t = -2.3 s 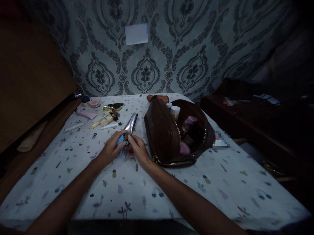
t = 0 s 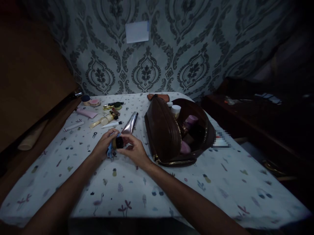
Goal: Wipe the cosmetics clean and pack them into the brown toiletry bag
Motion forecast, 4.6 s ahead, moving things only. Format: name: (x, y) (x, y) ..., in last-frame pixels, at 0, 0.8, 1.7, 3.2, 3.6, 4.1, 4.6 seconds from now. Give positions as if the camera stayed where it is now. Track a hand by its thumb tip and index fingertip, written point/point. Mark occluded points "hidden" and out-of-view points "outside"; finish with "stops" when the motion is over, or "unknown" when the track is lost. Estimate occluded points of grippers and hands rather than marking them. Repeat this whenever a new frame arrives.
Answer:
small amber bottle with black cap: (118, 142) (126, 139) (128, 141) (122, 144) (121, 148) (122, 145) (128, 143)
blue cleaning cloth: (110, 149) (116, 150) (121, 141) (116, 140) (114, 140) (113, 141) (120, 141)
left hand: (120, 131)/(118, 134) (122, 135)/(124, 135) (128, 141)/(127, 135) (123, 135)/(124, 135) (123, 134)/(121, 136) (114, 128)/(115, 128) (123, 134)/(128, 136)
right hand: (116, 150)/(119, 138) (120, 144)/(125, 135) (126, 147)/(125, 134) (116, 152)/(123, 146) (119, 155)/(118, 146) (116, 151)/(120, 140) (120, 145)/(124, 141)

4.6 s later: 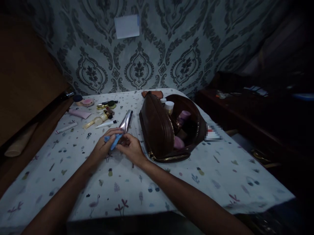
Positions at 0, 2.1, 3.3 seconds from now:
small amber bottle with black cap: (123, 142) (116, 143) (151, 146)
blue cleaning cloth: (114, 141) (110, 141) (133, 128)
left hand: (117, 134)/(122, 135) (113, 127)/(119, 132) (143, 129)/(140, 127)
right hand: (114, 145)/(119, 140) (113, 148)/(114, 135) (141, 159)/(142, 132)

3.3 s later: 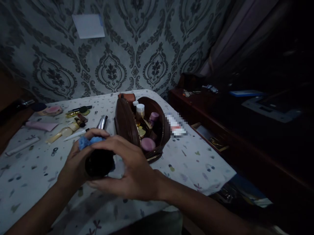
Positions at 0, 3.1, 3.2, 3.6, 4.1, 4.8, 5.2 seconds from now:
small amber bottle with black cap: (99, 164) hidden (145, 118) (151, 111) (141, 106) hidden hidden
blue cleaning cloth: (89, 142) hidden hidden hidden (128, 173) (129, 175) (128, 176)

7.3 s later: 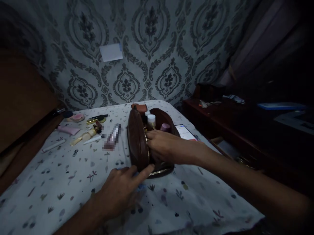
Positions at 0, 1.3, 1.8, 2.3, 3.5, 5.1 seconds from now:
blue cleaning cloth: (141, 187) hidden hidden hidden (78, 154) hidden
pale pink cosmetic tube: (69, 130) hidden hidden (96, 162) (97, 163) (105, 160)
right hand: (152, 150)/(148, 150) (100, 172)/(99, 174) (99, 175)/(100, 175) (103, 157)/(101, 156) (101, 162)/(101, 156) (104, 166)/(104, 159)

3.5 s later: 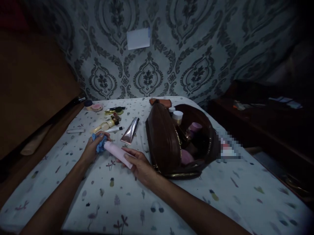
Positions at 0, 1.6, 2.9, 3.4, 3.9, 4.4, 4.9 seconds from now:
blue cleaning cloth: (100, 142) hidden (112, 149) (110, 149) (107, 151) stops
pale pink cosmetic tube: (118, 154) (134, 155) (132, 158) (130, 156) (128, 160) (127, 158) (124, 157)
right hand: (124, 154)/(122, 148) (127, 158)/(125, 151) (125, 162)/(124, 160) (126, 158)/(124, 151) (126, 153)/(123, 153) (130, 165)/(125, 153) (124, 161)/(124, 161)

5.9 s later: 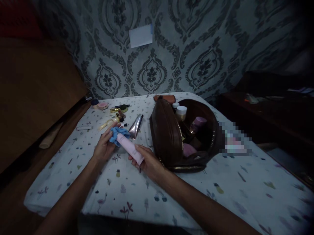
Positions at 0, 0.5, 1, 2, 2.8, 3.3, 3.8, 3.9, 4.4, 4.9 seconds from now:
blue cleaning cloth: (118, 134) (116, 145) (115, 148) (114, 147) (111, 135) (122, 139) (122, 141) (123, 144) (122, 148) (109, 143)
pale pink cosmetic tube: (130, 148) (128, 150) (126, 149) (126, 150) (124, 150) (129, 145) (123, 152) (123, 155) (124, 156) (124, 146)
left hand: (112, 129)/(115, 123) (116, 131)/(118, 137) (116, 133)/(118, 139) (114, 133)/(116, 139) (106, 130)/(116, 133) (124, 134)/(128, 139) (128, 142)/(130, 139) (128, 146)/(132, 141) (127, 156)/(129, 153) (116, 143)/(117, 143)
right hand: (133, 144)/(130, 147) (133, 143)/(129, 150) (130, 155)/(129, 151) (129, 159)/(130, 151) (128, 146)/(123, 153) (130, 145)/(126, 150) (130, 145)/(134, 155) (135, 141)/(136, 142) (136, 142)/(136, 139) (139, 139)/(141, 139)

